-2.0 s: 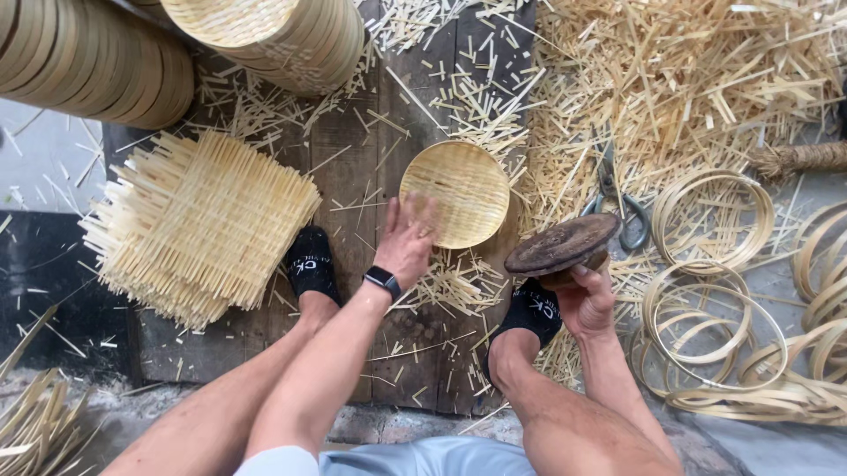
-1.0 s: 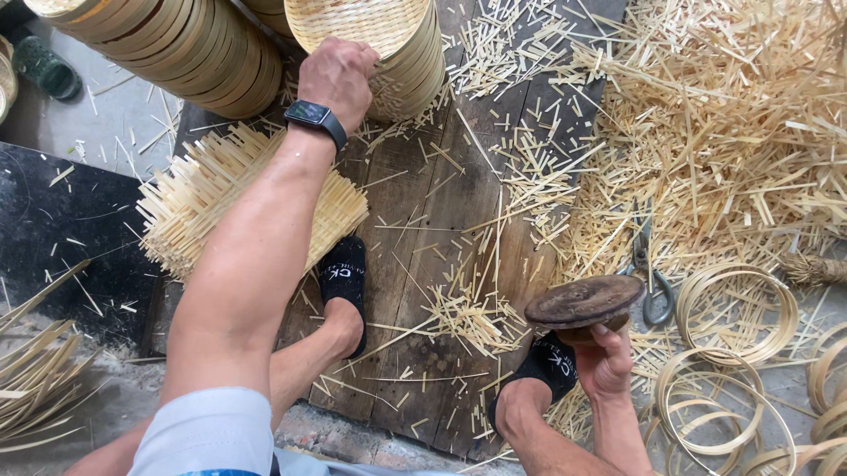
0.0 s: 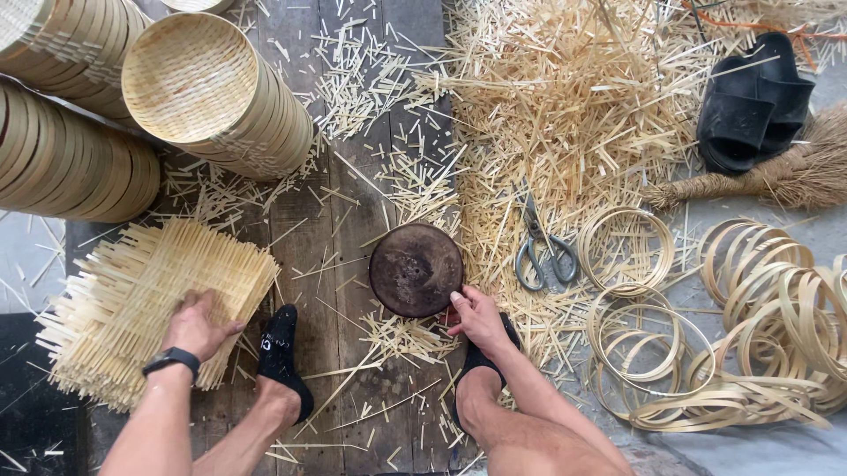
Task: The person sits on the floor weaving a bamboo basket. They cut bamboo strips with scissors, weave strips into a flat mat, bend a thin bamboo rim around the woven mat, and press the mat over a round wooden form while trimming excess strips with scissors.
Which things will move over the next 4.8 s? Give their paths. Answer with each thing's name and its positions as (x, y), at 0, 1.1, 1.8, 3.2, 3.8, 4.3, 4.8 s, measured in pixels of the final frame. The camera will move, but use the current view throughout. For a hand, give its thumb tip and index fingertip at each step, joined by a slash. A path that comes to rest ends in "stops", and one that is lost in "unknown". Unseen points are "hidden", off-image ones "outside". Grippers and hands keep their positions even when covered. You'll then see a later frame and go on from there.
woven bamboo mat: (172, 301) (409, 275) (397, 279) (402, 290) (398, 283) stops
thin bamboo rim hoop: (656, 349) (656, 349) (656, 349) (676, 359) (675, 390) (523, 447) (465, 438)
left hand: (242, 323)/(209, 286) (371, 276)/(365, 270) (363, 283)/(353, 274) (396, 337)/(368, 284) (401, 450)/(394, 399) outside outside
right hand: (453, 295)/(444, 292) (460, 271)/(465, 262) (447, 277)/(459, 268) (667, 367)/(670, 364) (749, 466)/(723, 448) outside outside

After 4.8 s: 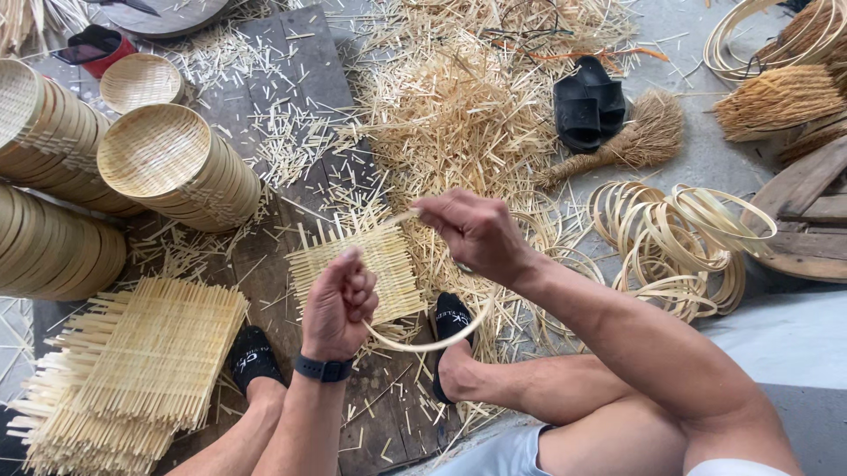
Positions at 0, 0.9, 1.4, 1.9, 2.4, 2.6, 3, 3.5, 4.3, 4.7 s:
woven bamboo mat: (355, 274) (355, 274) (355, 274) (355, 274) (355, 274) (355, 274) (355, 274) (355, 274) (355, 274) (361, 241)
thin bamboo rim hoop: (421, 280) (410, 294) (362, 252) (357, 236) (343, 214) (336, 212) (347, 219) (343, 230) (341, 225) (338, 209)
left hand: (348, 249)/(354, 267) (334, 209)/(353, 253) (305, 210)/(312, 224) (293, 192)/(294, 214) (286, 187)/(290, 206) (276, 197)/(290, 203) (309, 232)/(305, 224) (309, 241)/(303, 236) (304, 237)/(298, 231) (302, 214)/(302, 209)
right hand: (421, 222)/(412, 208) (362, 251)/(360, 243) (392, 186)/(380, 200) (396, 175)/(386, 203) (385, 156)/(385, 182) (381, 175)/(380, 177) (382, 207)/(383, 200) (375, 216)/(378, 211) (373, 211)/(376, 206) (352, 203)/(354, 184)

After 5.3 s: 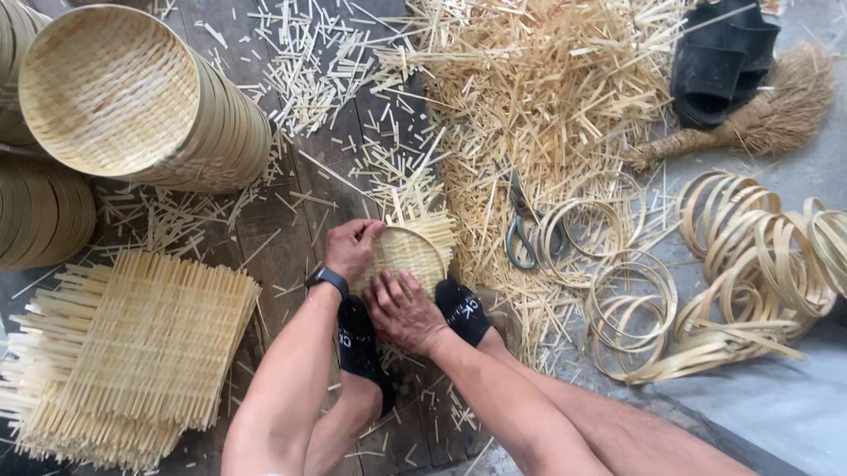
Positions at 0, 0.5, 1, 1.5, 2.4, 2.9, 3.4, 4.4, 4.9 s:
round dark wooden form: hidden hidden hidden (477, 306) (458, 262) (450, 258) (455, 253) stops
woven bamboo mat: (401, 262) (391, 277) (404, 272) (417, 269) (420, 258) (425, 255) (432, 252) (424, 251) (423, 254)
thin bamboo rim hoop: (398, 271) (398, 265) (430, 313) (477, 306) (458, 262) (450, 258) (455, 253) stops
grey metal scissors: (527, 222) (527, 222) (527, 222) (527, 222) (546, 217) (558, 275) (509, 241) (500, 232) (507, 229)
left hand: (379, 224)/(379, 223) (389, 211)/(385, 215) (437, 288)/(413, 264) (486, 366)/(482, 350) (488, 287)/(469, 228) (480, 280)/(446, 224) (480, 287)/(472, 229) (476, 282)/(463, 226) (485, 273)/(446, 221)
right hand: (373, 331)/(363, 290) (397, 205)/(399, 210) (559, 283)/(550, 272) (585, 276)/(596, 251) (577, 251)/(589, 230) (567, 297)/(586, 278) (550, 249)/(558, 244) (539, 234)/(549, 235) (530, 241)/(550, 228)

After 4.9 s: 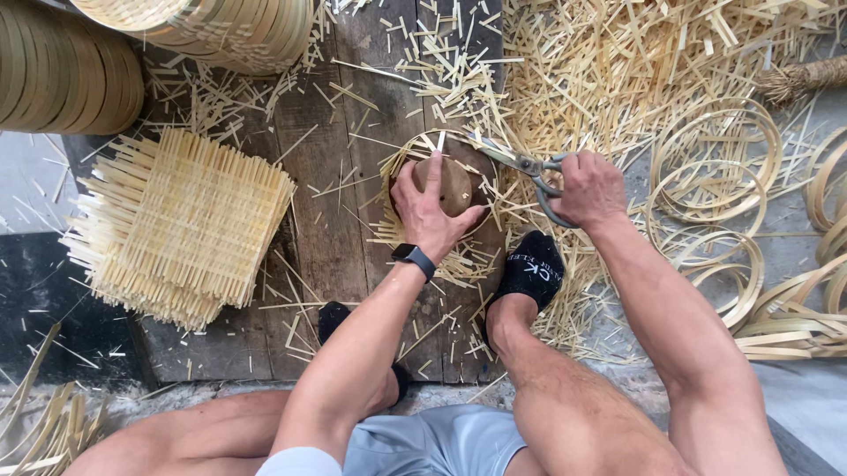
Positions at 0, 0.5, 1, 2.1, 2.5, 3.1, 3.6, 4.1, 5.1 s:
round dark wooden form: (443, 184) (449, 187) (449, 187) (450, 187) (448, 187) (447, 192) (458, 201) (457, 210) (492, 193)
woven bamboo mat: (441, 184) (444, 184) (447, 181) hidden hidden hidden hidden hidden (489, 180)
thin bamboo rim hoop: (443, 184) (449, 187) (449, 187) (451, 186) (449, 187) (448, 190) (459, 198) (458, 209) (490, 185)
grey metal scissors: (532, 169) (523, 165) (529, 169) (531, 170) (523, 166) (582, 154) stops
left hand: (475, 213)/(438, 150) (470, 221)/(463, 155) (469, 226)/(470, 158) (468, 231)/(476, 162) (453, 238)/(485, 185) (449, 135)/(438, 130) (465, 135)/(457, 131) (414, 197)/(403, 194) (469, 202)/(467, 177)
right hand: (542, 185)/(568, 174) (556, 191)/(571, 165) (556, 173)/(576, 177) (553, 177)/(567, 172) (553, 178)/(567, 176) (523, 194)/(533, 185) (503, 197)/(514, 196) (506, 215)/(509, 215) (466, 222)/(499, 192)

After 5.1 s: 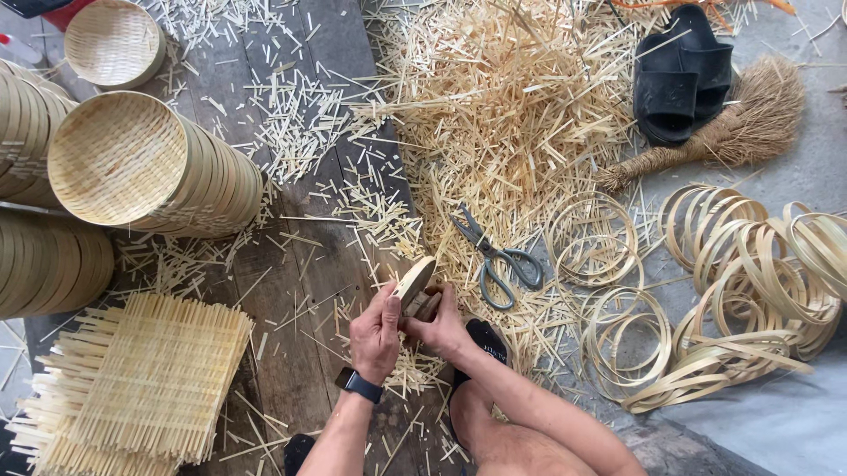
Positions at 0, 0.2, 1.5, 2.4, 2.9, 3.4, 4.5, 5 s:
round dark wooden form: (416, 291) (409, 285) (412, 309) (414, 296) (413, 294) (411, 304) (391, 299) hidden
woven bamboo mat: (408, 280) (401, 274) (313, 222) (121, 127) (131, 127) (111, 156) stops
woven bamboo mat: (161, 377) (161, 377) (161, 377) (161, 377) (161, 377) (161, 377) (137, 315) (398, 304)
thin bamboo rim hoop: (409, 284) (403, 278) (313, 222) (121, 127) (131, 127) (111, 156) stops
left hand: (395, 301)/(393, 282) (384, 291)/(384, 275) (331, 285)/(340, 266) (146, 170)/(149, 158) (161, 164)/(169, 169) (194, 231)/(161, 201) (114, 373)/(105, 350) (401, 367)/(424, 325)
right hand: (398, 319)/(425, 289) (402, 318)/(428, 288) (463, 306)/(441, 309) (445, 301)/(447, 315) (444, 298)/(445, 312) (443, 306)/(443, 319) (443, 318)/(436, 315) (433, 297)/(436, 286)

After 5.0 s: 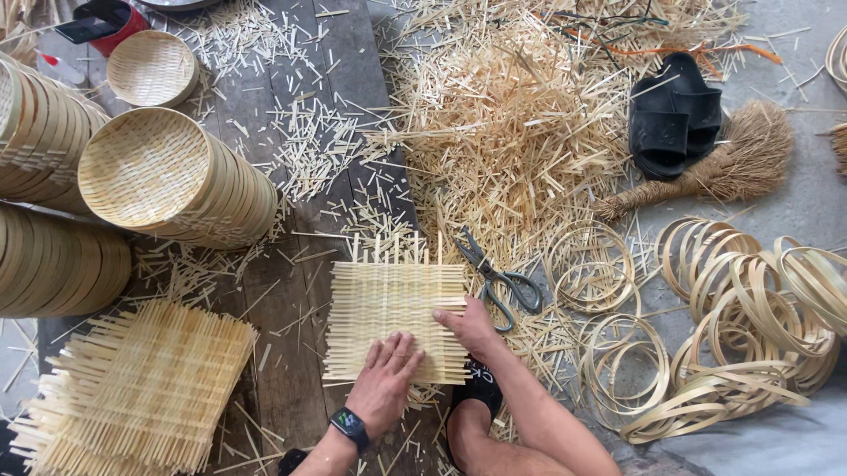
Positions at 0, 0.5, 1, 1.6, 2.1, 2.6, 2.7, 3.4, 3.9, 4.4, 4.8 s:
woven bamboo mat: (397, 320) (389, 314) (384, 316) (384, 309) (381, 306) (388, 318) (384, 321) (380, 347) stops
thin bamboo rim hoop: hidden hidden hidden hidden hidden hidden hidden (504, 427) outside outside outside
left hand: (398, 380)/(421, 339) (344, 320)/(338, 317) (342, 323)/(332, 315) (341, 319)/(329, 312) (391, 363)/(383, 371) (384, 381)/(384, 380) (385, 380)/(387, 380) (403, 397)/(416, 367) outside outside outside
right hand: (431, 313)/(435, 303) (424, 302)/(430, 293) (423, 304)/(431, 295) (418, 300)/(428, 291) (418, 299)/(428, 289) (437, 303)/(452, 293) (475, 292)/(493, 285) (618, 465)/(600, 450) outside outside outside

